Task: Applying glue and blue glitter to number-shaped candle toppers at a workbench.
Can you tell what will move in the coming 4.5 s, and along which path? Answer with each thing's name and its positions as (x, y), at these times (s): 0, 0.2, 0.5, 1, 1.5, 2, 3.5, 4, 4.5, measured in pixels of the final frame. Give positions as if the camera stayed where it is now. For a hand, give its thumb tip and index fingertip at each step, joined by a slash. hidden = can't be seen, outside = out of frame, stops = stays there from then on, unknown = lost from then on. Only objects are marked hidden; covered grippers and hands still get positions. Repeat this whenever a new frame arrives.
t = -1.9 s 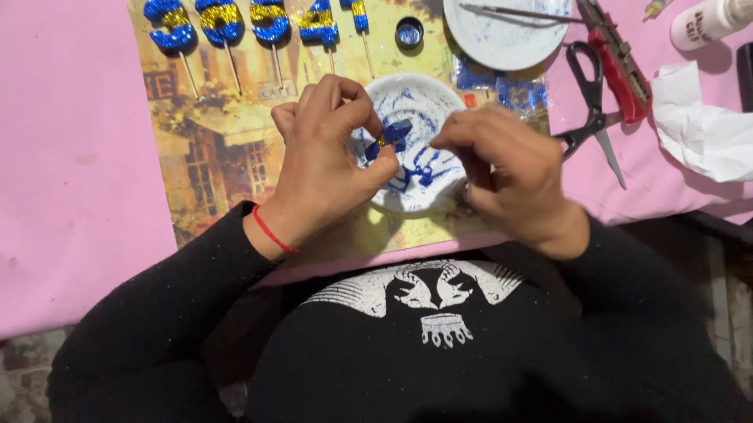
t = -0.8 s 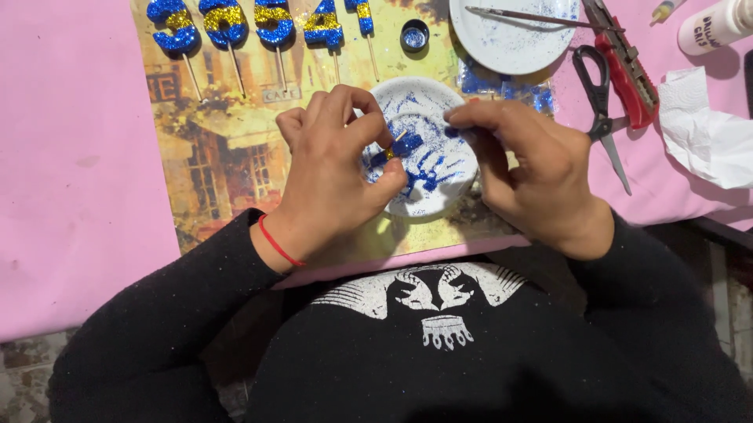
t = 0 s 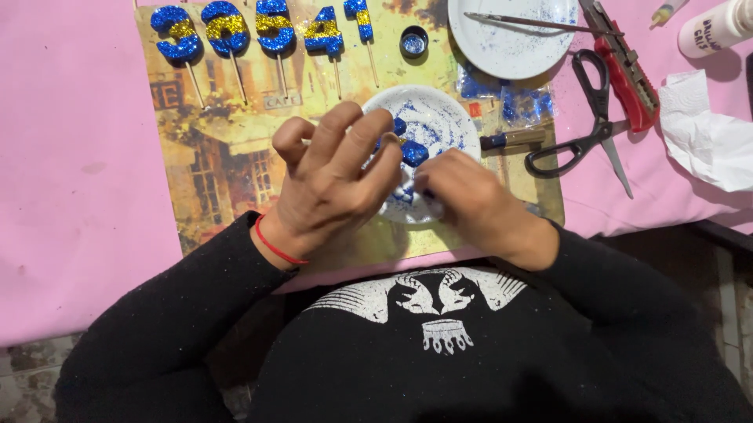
left hand: (381, 134)/(378, 164) (384, 135)/(377, 173) (386, 138)/(386, 166) (390, 137)/(387, 168) (399, 153)/(391, 151) (399, 167)/(390, 160) (386, 155)/(377, 165) (382, 141)/(379, 179) (423, 156)/(405, 157)
right hand: (423, 189)/(423, 185) (471, 161)/(458, 172) (464, 154)/(456, 169) (455, 156)/(453, 155) (428, 216)/(406, 188) (440, 200)/(438, 198) (479, 217)/(486, 144) (491, 231)/(498, 182) (456, 176)/(463, 126)

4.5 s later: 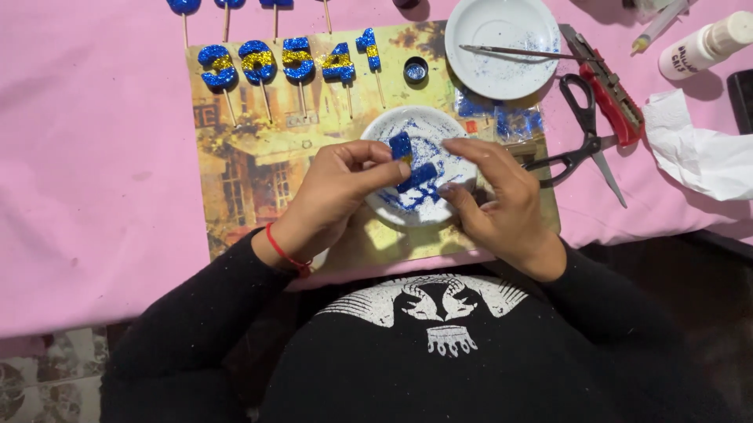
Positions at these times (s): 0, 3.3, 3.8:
blue and gold glitter number 7 candle: (409, 163) outside outside
wooden toothpick: hidden (424, 148) (441, 163)
left hand: (415, 169)/(401, 172) (334, 205)/(328, 182) (424, 152)/(423, 123)
right hand: (443, 184)/(447, 142) outside (465, 164)/(458, 144)

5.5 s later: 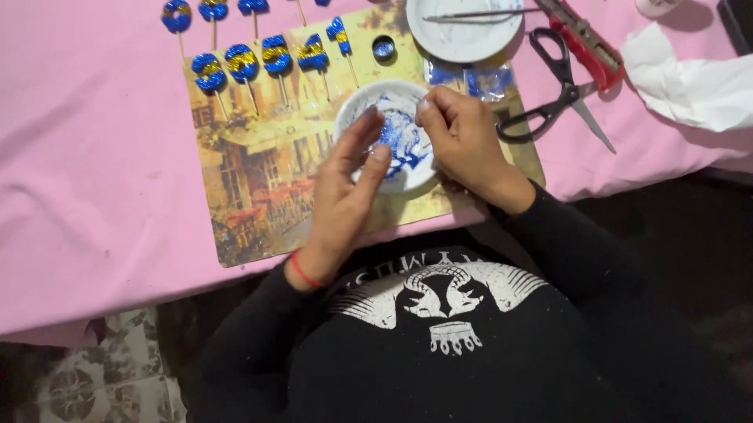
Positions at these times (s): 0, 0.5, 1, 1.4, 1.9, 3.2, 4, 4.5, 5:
wooden toothpick: (406, 103) hidden hidden hidden hidden (392, 161) (405, 146) (407, 150) (397, 23)
left hand: (389, 152)/(376, 107) (349, 140)/(364, 117) (383, 146)/(376, 122) (344, 132)/(363, 116) (359, 185)/(364, 148) (387, 172)/(377, 170) (406, 160)/(402, 142) (403, 182)/(380, 168) (384, 201)/(368, 186)
right hand: (419, 102)/(416, 121) (385, 142)/(381, 124) (397, 150)/(377, 126) (382, 161)/(355, 130) (391, 184)/(364, 149) (398, 154)/(403, 154) (414, 130)/(421, 127) (426, 127)/(430, 127) (431, 16)/(418, 14)

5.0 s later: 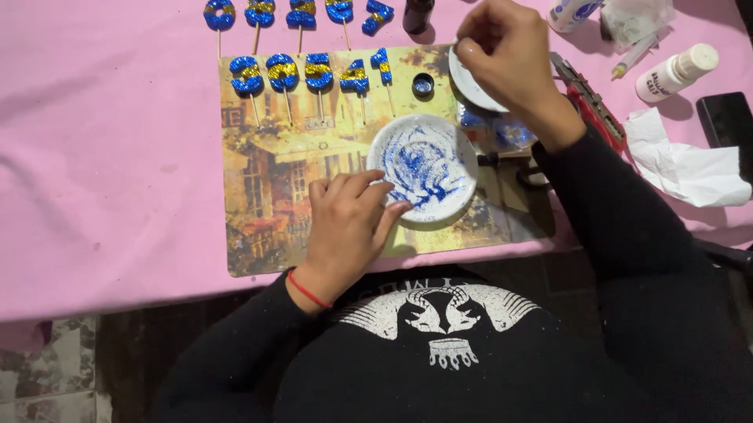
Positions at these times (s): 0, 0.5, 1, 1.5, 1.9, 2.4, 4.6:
wooden toothpick: (439, 46) (408, 33) (413, 58) stops
left hand: (409, 206)/(393, 190) (400, 202)/(390, 185) (379, 162)/(382, 122) (382, 146)/(393, 117) (408, 153)/(432, 126) (398, 151)/(416, 118) (266, 269)/(282, 229)
right hand: (470, 44)/(459, 41) (427, 41)/(424, 33) (415, 150)/(406, 97) (435, 180)/(418, 128) (465, 128)/(418, 109) (436, 149)/(423, 119) (646, 222)/(625, 193)

